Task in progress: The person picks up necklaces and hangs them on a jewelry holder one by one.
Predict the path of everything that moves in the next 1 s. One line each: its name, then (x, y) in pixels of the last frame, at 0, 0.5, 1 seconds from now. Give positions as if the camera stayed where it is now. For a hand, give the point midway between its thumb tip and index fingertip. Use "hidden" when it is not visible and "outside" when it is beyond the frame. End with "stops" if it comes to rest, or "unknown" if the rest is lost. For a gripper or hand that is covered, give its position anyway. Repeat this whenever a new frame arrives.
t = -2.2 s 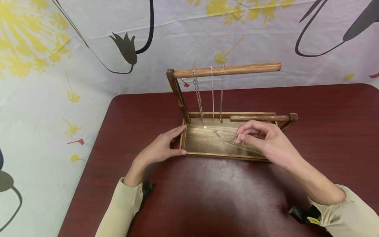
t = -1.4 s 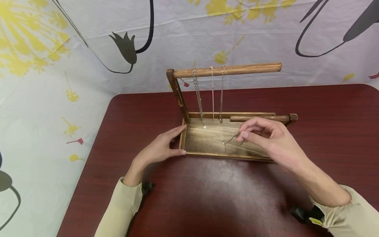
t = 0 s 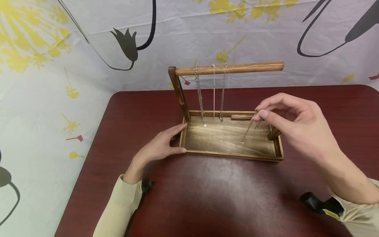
thin silver pendant necklace: (249, 128) (252, 120) (260, 115)
right hand: (263, 112) (270, 106) (276, 100)

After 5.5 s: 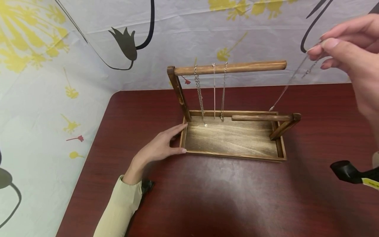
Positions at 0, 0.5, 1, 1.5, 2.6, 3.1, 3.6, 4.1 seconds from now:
thin silver pendant necklace: hidden hidden (286, 72) (284, 72) (283, 70) (283, 72) (280, 70) (276, 72)

